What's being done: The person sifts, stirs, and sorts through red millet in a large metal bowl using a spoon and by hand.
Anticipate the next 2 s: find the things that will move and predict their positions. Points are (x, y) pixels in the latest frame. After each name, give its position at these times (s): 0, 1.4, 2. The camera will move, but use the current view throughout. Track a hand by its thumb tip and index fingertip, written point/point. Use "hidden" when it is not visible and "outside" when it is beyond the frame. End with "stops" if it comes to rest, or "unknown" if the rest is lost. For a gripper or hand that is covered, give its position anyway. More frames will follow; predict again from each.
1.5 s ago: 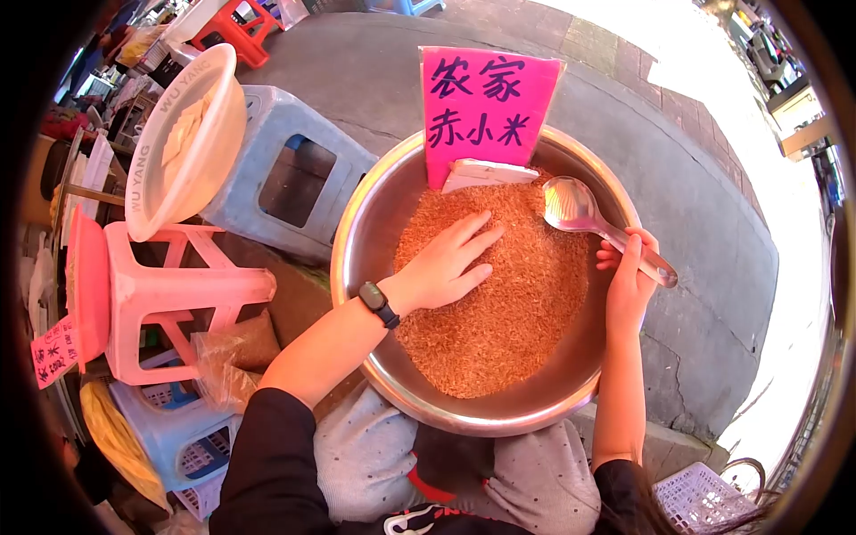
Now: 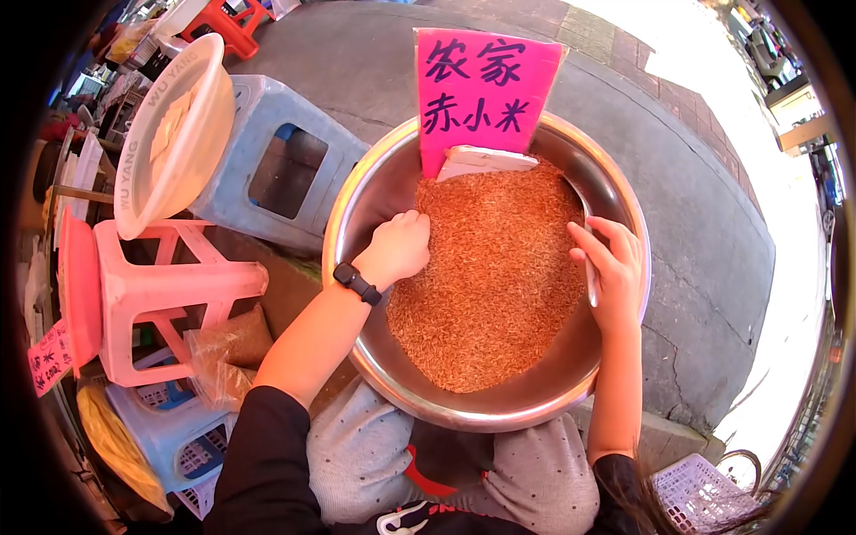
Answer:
metal spoon: (587, 241) (584, 227) (539, 237)
left hand: (415, 241)/(419, 230) (420, 217)/(435, 200) (429, 207)/(447, 169)
right hand: (572, 250)/(576, 229) (593, 247)/(593, 229) (552, 261)/(541, 231)

